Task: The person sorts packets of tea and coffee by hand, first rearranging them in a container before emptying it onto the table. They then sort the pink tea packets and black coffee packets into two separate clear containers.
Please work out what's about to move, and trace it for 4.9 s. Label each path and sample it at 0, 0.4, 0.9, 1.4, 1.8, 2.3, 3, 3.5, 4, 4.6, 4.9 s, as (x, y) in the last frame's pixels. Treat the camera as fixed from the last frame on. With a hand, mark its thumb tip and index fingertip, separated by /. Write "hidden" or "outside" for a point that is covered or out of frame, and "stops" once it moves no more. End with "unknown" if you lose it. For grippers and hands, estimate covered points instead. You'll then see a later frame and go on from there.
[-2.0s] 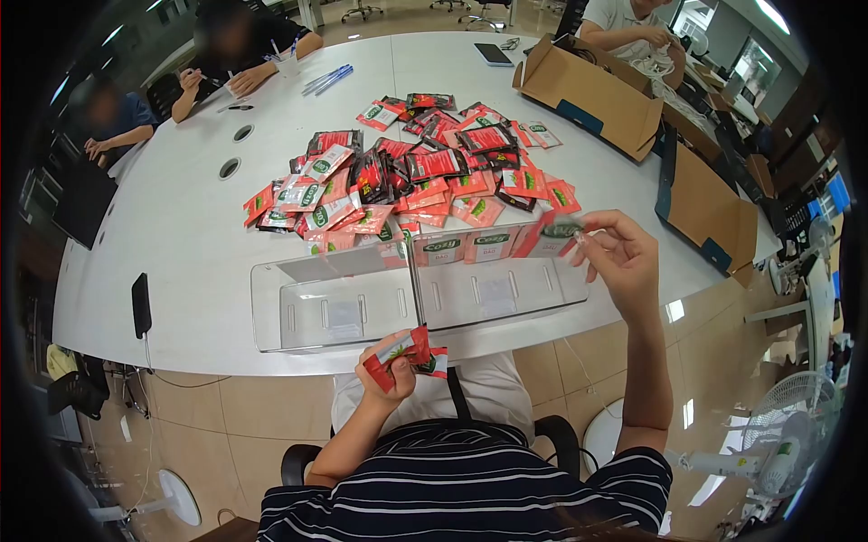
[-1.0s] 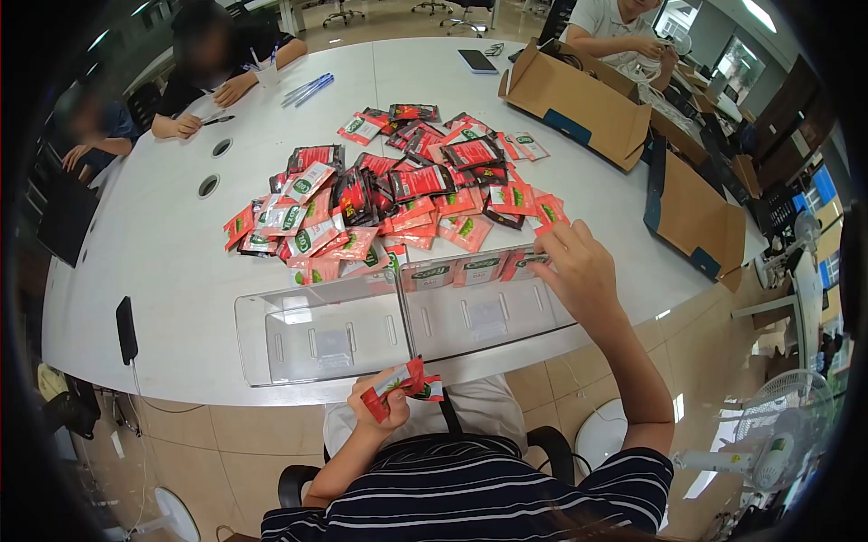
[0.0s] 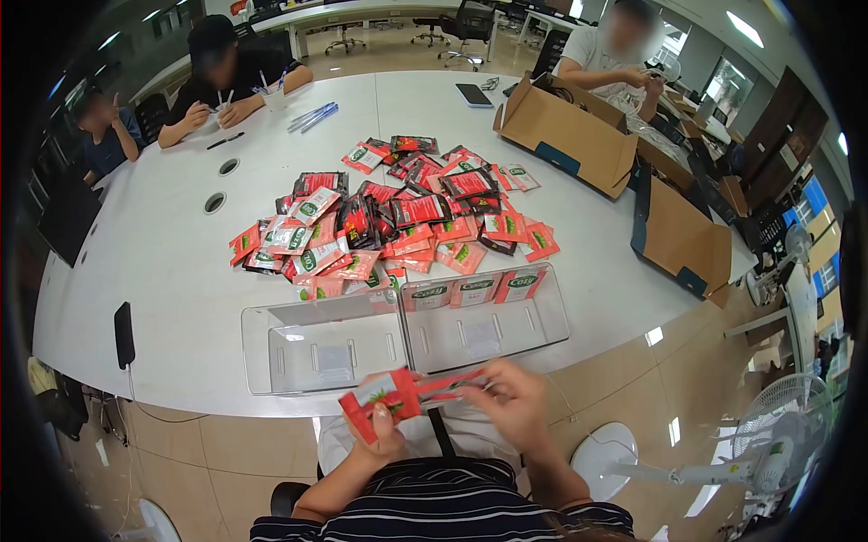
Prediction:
red Cozy tea packet: (450, 386) (499, 284) (482, 289) (484, 293) (483, 291) (486, 313) (433, 391) (433, 303) stops
red Cozy tea packet: (378, 401) (364, 407) (445, 306) (451, 296) (450, 297) (470, 327) (459, 423) (464, 305) (469, 300) (475, 295) (477, 292)
left hand: (380, 400)/(403, 380) (370, 422)/(343, 406) (431, 336)/(432, 310) (428, 305)/(429, 292) (428, 303)/(428, 292) (442, 327)/(447, 317) (427, 427)/(444, 346) (403, 384)/(402, 368) stops
right hand: (457, 392)/(468, 378) (515, 291)/(527, 274) (490, 308)/(495, 297) (489, 299)/(498, 269) (484, 297)/(495, 264) (493, 311)/(490, 293) (444, 421)/(433, 427) (461, 300)/(455, 292) (430, 304)/(428, 281) (422, 299)/(430, 267) (454, 248)/(465, 229)

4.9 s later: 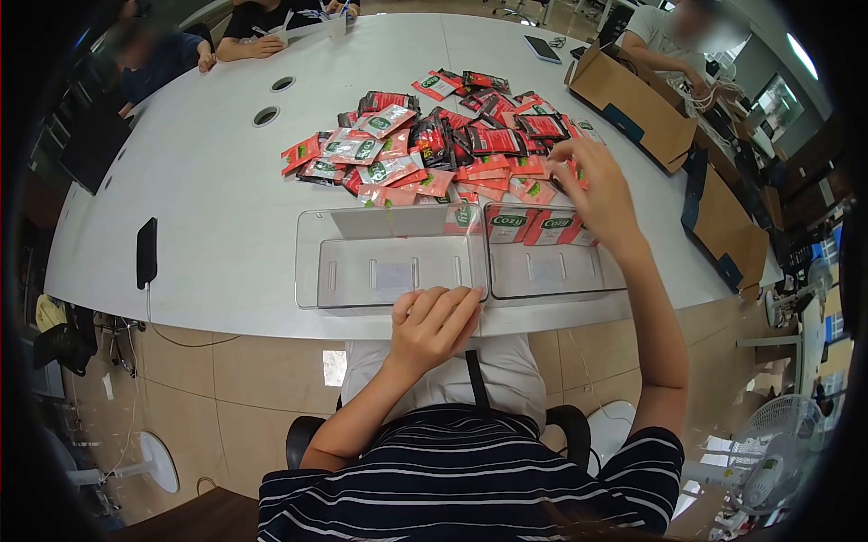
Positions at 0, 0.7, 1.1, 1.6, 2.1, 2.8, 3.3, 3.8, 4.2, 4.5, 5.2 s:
black coffee packet: hidden hidden hidden hidden hidden (523, 279) (457, 261) (486, 181) (497, 117) (445, 117) hidden
black coffee packet: hidden hidden hidden hidden hidden (477, 243) (412, 242) (373, 248) (349, 237) (375, 233) (371, 252)
black coffee packet: hidden hidden hidden hidden hidden (499, 347) (407, 327) (378, 311) (359, 298) (378, 301) (369, 321)
black coffee packet: hidden hidden hidden hidden hidden (422, 354) (355, 350) (316, 346) (300, 340) (315, 334) (305, 336)
left hand: (468, 305)/(476, 290) (468, 306)/(475, 292) (467, 306)/(475, 291) (470, 306)/(474, 291) (471, 310)/(475, 292) (445, 364)/(443, 291) (360, 339)/(362, 288) (332, 333)/(335, 302) (317, 324)/(320, 294) (341, 321)/(325, 282) (325, 330)/(327, 287)
right hand: (548, 174)/(560, 157) (559, 140)/(526, 114) (573, 120)/(552, 98) (547, 155)/(518, 123) (589, 128)/(577, 104) (502, 346)/(503, 290) (434, 303)/(442, 279) (458, 224)/(434, 238) (521, 129)/(539, 132) (407, 196)/(385, 161) (382, 286)/(375, 231)

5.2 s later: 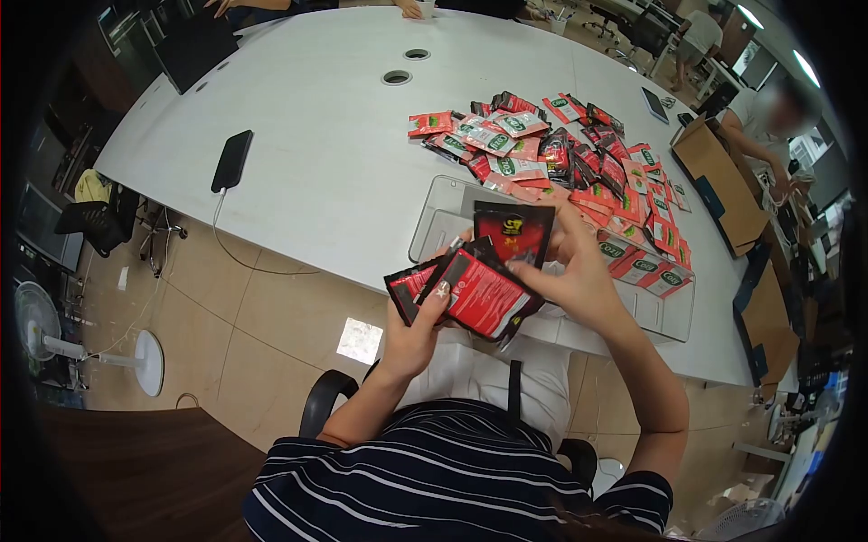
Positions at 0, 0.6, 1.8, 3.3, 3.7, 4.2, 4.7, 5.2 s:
black coffee packet: (513, 232) (453, 195) (463, 197) stops
black coffee packet: (483, 294) (400, 269) (452, 285) (514, 213) stops
black coffee packet: (414, 289) (337, 280) (388, 283) (470, 293) (533, 295) (557, 232) stops
left hand: (443, 289)/(449, 251) (345, 274)/(357, 255) (404, 276)/(412, 245) (454, 323)/(472, 295) (480, 337)/(512, 316) unknown
right hand: (514, 265)/(524, 215) (471, 200)/(477, 184) (510, 308)/(483, 290) (531, 193)/(545, 173) (549, 292)/(552, 272) (565, 238)/(572, 210) (562, 220)/(570, 197) (593, 258)/(620, 213)

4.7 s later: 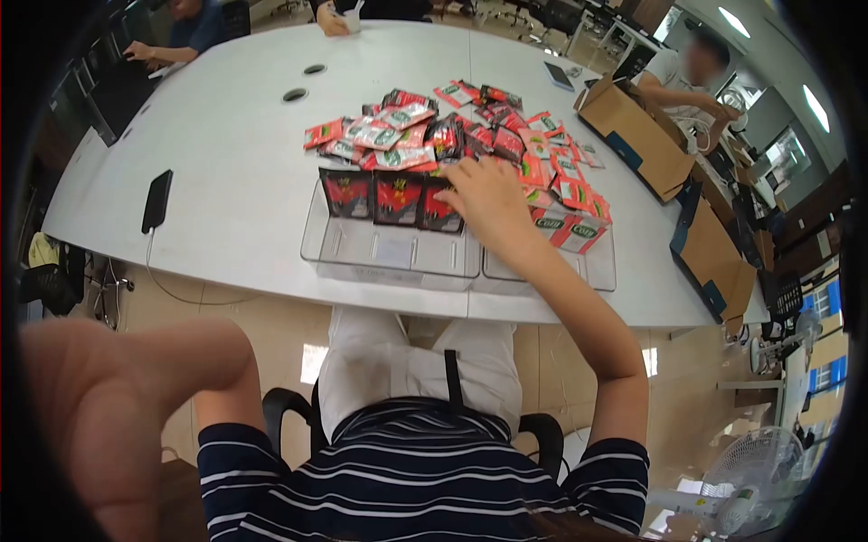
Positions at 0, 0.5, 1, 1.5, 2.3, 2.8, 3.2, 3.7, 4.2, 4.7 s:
right hand: (445, 194)/(450, 170) (471, 220)/(489, 169) (644, 264)/(640, 243) (636, 263)/(624, 227) (650, 237)/(625, 219) (543, 188)/(529, 135) (534, 173)/(523, 135) (535, 173)/(525, 146) (533, 160)/(524, 146) (597, 148)/(600, 139)

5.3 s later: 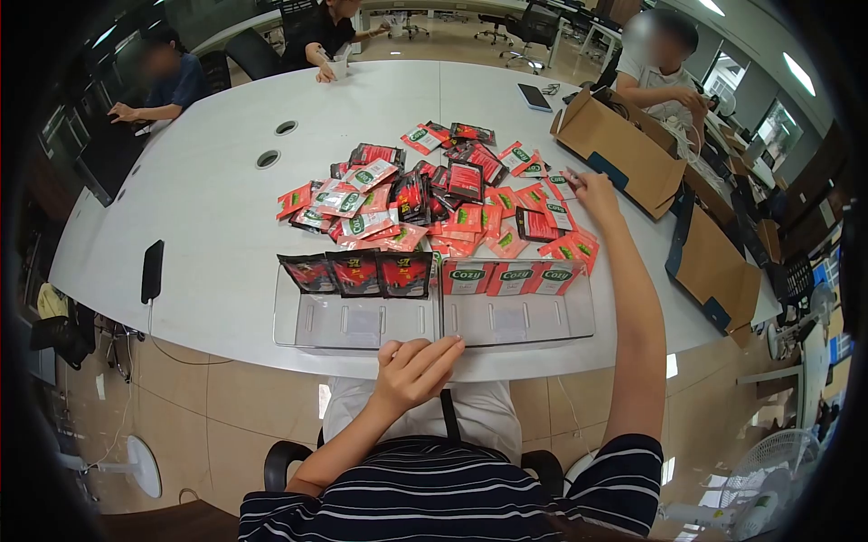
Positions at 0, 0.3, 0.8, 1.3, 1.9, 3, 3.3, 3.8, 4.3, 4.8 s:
pink Cozy tea packet: hidden (588, 172) (374, 313) (438, 360) (461, 280) stops
pink Cozy tea packet: hidden (608, 178) (364, 359) (358, 393) (440, 347) (386, 355) (454, 360) (484, 317) (514, 281) (512, 281)
pink Cozy tea packet: hidden (570, 171) (367, 342) (378, 354) (418, 382) (435, 333) (418, 386) (447, 401) (452, 379) (454, 378)
left hand: (440, 359)/(458, 343) (447, 363)/(456, 344) (417, 408)/(368, 324) (380, 366)/(389, 330) (426, 357)/(422, 336) (418, 357)/(409, 334) (448, 366)/(451, 352) (457, 376)/(467, 355) (448, 366)/(455, 338) (448, 364)/(452, 338)
right hand: (579, 188)/(578, 174) (594, 184)/(598, 164) (388, 379)/(374, 348) (458, 385)/(452, 368) (476, 288)/(482, 278) (461, 311)/(464, 277) (482, 363)/(475, 346) (515, 345)/(522, 327) (532, 292)/(537, 281) (519, 284)/(526, 262)

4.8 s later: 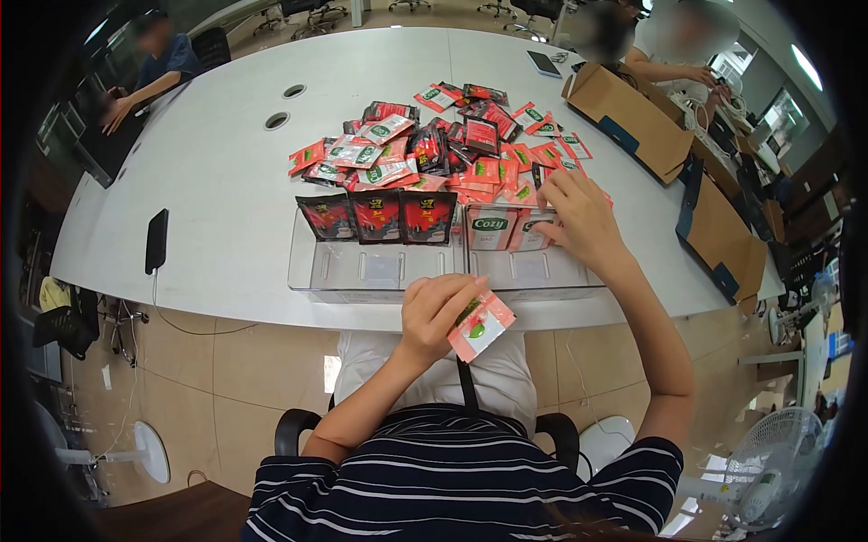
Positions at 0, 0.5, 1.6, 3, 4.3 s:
pink Cozy tea packet: (480, 325) (475, 283) (575, 230) stops
bunch of pink tea packets: hidden hidden (580, 194) (585, 206) (524, 333)
left hand: (475, 308)/(481, 279) (488, 303)/(468, 257) (507, 298)/(514, 280) (501, 301)/(512, 282) (510, 330)/(525, 314)
right hand: (542, 230)/(551, 206) (540, 228)/(550, 203) (582, 238)/(590, 207) (606, 207)/(593, 184) (526, 352)/(530, 314)

